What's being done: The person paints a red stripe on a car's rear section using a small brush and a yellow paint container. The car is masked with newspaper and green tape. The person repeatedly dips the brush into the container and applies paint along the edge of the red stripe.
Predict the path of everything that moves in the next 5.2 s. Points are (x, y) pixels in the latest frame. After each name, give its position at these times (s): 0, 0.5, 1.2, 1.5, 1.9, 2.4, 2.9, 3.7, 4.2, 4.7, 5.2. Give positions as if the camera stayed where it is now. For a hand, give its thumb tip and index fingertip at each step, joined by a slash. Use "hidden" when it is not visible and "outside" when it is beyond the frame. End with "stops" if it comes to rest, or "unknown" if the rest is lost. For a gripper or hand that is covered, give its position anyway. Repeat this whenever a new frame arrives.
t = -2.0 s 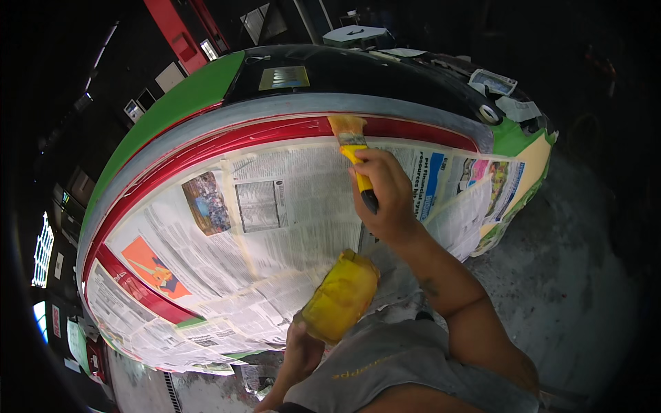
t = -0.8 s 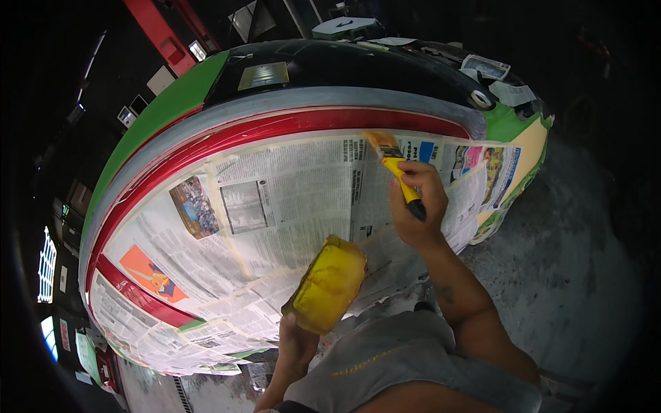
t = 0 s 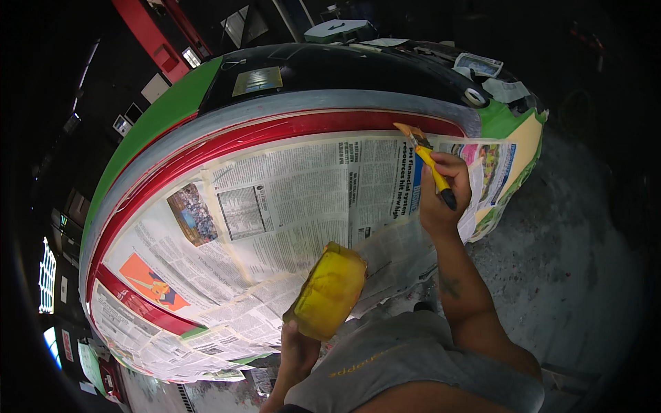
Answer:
yellow-handled paintbrush: (426, 156) (403, 158) (378, 162) (323, 162) (344, 152) (376, 151) (411, 167) (377, 224) (366, 183) (277, 171) (292, 163)
yellow plastic paint container: (327, 292) (331, 290) (331, 291) (323, 293) (322, 295) (325, 292) (323, 288) (337, 278) (323, 282) (318, 304) (317, 301)
left hand: (294, 321)/(309, 293) (296, 318)/(311, 292) (295, 319)/(309, 291) (291, 323)/(303, 293) (287, 325)/(305, 297) (289, 320)/(306, 290) (283, 316)/(300, 289) (300, 300)/(311, 283) (283, 307)/(302, 289) (278, 324)/(299, 306) (278, 323)/(297, 303)
right hand: (419, 165)/(432, 165) (404, 172)/(415, 170) (375, 177)/(387, 176) (322, 184)/(331, 181) (345, 165)/(356, 158) (369, 169)/(381, 166) (412, 185)/(428, 178) (392, 216)/(394, 210) (377, 202)/(389, 192) (284, 194)/(275, 192) (300, 183)/(296, 181)

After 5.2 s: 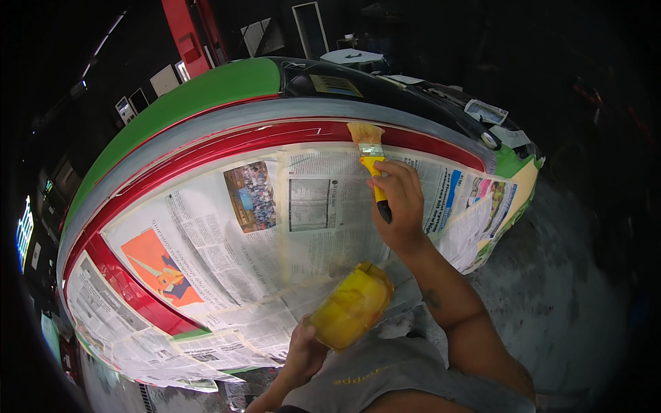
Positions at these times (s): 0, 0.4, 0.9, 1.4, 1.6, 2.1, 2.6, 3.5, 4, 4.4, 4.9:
yellow-handled paintbrush: (373, 165) (383, 164) (359, 160) (330, 156) (350, 159) (324, 169) (341, 175) (413, 166) (394, 159) (379, 156) (344, 165)
left hand: (312, 327)/(326, 309) (315, 325)/(330, 308) (315, 328)/(330, 310) (312, 332)/(326, 313) (314, 332)/(327, 314) (313, 331)/(328, 313) (315, 333)/(329, 314) (322, 330)/(339, 311) (325, 327)/(341, 309) stops
right hand: (372, 186)/(377, 181) (383, 181)/(392, 177) (360, 178)/(370, 171) (332, 176)/(339, 166) (347, 178)/(356, 172) (329, 198)/(328, 190) (346, 193)/(349, 187) (408, 178)/(419, 176) (396, 174)/(407, 169) (376, 180)/(385, 173) (352, 194)/(353, 184)

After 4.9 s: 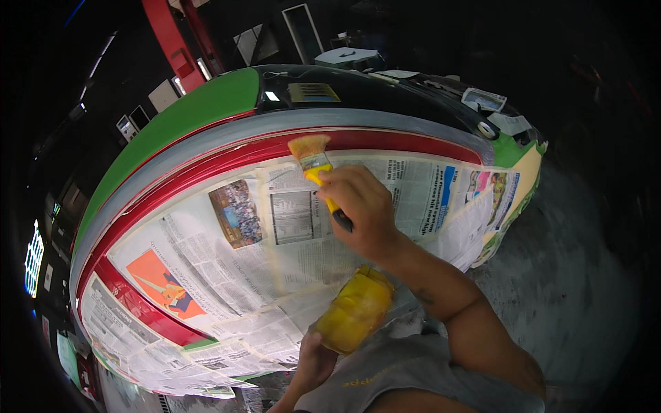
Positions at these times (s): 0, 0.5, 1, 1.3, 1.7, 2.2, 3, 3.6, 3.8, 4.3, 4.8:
yellow-handled paintbrush: (320, 177) (418, 284) (427, 263) (440, 239) (419, 166) (399, 179) (395, 186) (439, 182) (448, 181) (420, 181) (470, 185)
yellow plastic paint container: (354, 310) (362, 300) (377, 288) (374, 285) (365, 292) (360, 297) (362, 298) (357, 302) (364, 300) (373, 296) (382, 292)
left hand: (317, 334)/(336, 312) (327, 322)/(339, 305) (342, 310)/(350, 294) (339, 307)/(348, 291) (329, 314)/(339, 294) (325, 319)/(338, 299) (328, 320)/(341, 301) (325, 325)/(337, 303) (330, 321)/(342, 300) (344, 316)/(351, 294) (355, 314)/(358, 292)
right hand: (333, 205)/(329, 196) (428, 298)/(432, 284) (437, 270)/(440, 260) (457, 235)/(455, 236) (423, 190)/(435, 181) (400, 202)/(406, 193) (395, 208)/(401, 199) (439, 199)/(444, 193) (447, 196)/(453, 191) (425, 200)/(430, 195) (467, 200)/(472, 195)

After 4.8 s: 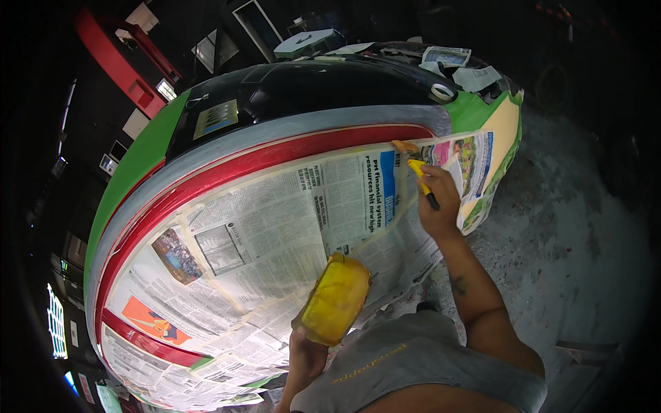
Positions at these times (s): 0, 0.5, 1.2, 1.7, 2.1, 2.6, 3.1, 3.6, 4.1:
yellow-handled paintbrush: (417, 167) (380, 176) (390, 173) (274, 191) (215, 209) (209, 226) (209, 228) (213, 212) (286, 272)
yellow plastic paint container: (334, 300) (331, 299) (333, 299) (317, 313) (305, 319) (300, 321) (300, 321) (302, 321) (306, 319)
left hand: (303, 328)/(314, 301) (302, 327)/(311, 298) (301, 325)/(314, 302) (286, 341)/(305, 317) (277, 346)/(295, 324) (272, 350)/(291, 325) (272, 350)/(291, 324) (274, 349)/(293, 324) (276, 345)/(296, 321)
right hand: (417, 185)/(421, 179) (389, 197)/(388, 191) (391, 192)/(399, 185) (287, 214)/(281, 211) (236, 228)/(222, 228) (230, 251)/(214, 247) (228, 250)/(210, 246) (236, 235)/(217, 233) (304, 291)/(300, 285)

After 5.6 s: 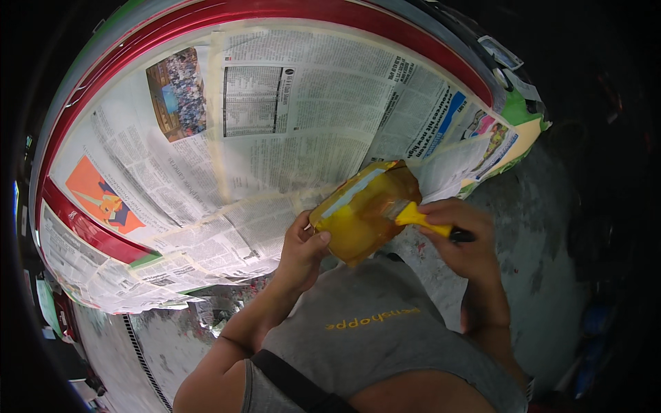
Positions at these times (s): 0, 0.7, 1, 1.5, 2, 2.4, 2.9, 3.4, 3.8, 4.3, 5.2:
yellow-handled paintbrush: (413, 216) (486, 155) (470, 124) (458, 113) (477, 126) (487, 132) (491, 134) (492, 136) (494, 134) (467, 121) (256, 243)
yellow plastic paint container: (365, 213) (356, 204) (360, 202) (368, 201) (371, 202) (377, 204) (367, 208) (364, 211) (360, 214) (356, 217) (233, 240)
left hand: (326, 232)/(328, 209) (316, 220)/(326, 198) (326, 220)/(330, 198) (339, 218)/(339, 198) (343, 218)/(342, 195) (348, 221)/(348, 196) (336, 229)/(337, 203) (333, 233)/(334, 205) unknown
right hand: (419, 231)/(424, 220) (485, 170)/(492, 169) (462, 139)/(474, 139) (446, 133)/(464, 128) (471, 139)/(483, 139) (481, 143)/(489, 142) (485, 144)/(493, 143) (486, 145)/(492, 144) (485, 143)/(491, 141) (459, 135)/(470, 134) (286, 259)/(284, 239)

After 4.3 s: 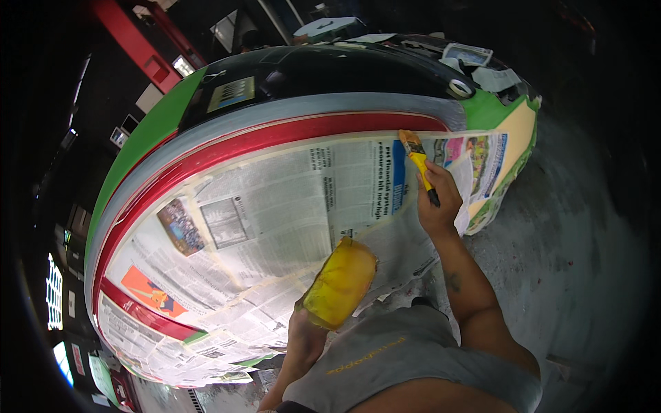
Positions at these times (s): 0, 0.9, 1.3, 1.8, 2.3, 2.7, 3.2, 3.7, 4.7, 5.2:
yellow-handled paintbrush: (418, 161) (234, 314) (233, 329) (280, 277) (213, 219) (181, 204) (173, 210) (193, 191) (232, 168) (275, 153)
yellow plastic paint container: (339, 284) (249, 316) (247, 321) (242, 317) (252, 330) (244, 340) (243, 337) (245, 336) (253, 332) (262, 333)
left hand: (306, 308)/(319, 283) (227, 340)/(241, 324) (227, 341)/(239, 326) (219, 341)/(235, 320) (223, 354)/(244, 327) (216, 357)/(238, 334) (214, 354)/(236, 330) (217, 353)/(238, 328) (222, 350)/(246, 325) (229, 352)/(253, 326)
right hand: (418, 177)/(425, 172) (248, 322)/(237, 310) (239, 324)/(235, 320) (294, 277)/(292, 277) (226, 238)/(226, 226) (197, 222)/(185, 219) (188, 223)/(176, 219) (214, 208)/(195, 205) (246, 187)/(237, 180) (290, 171)/(286, 161)

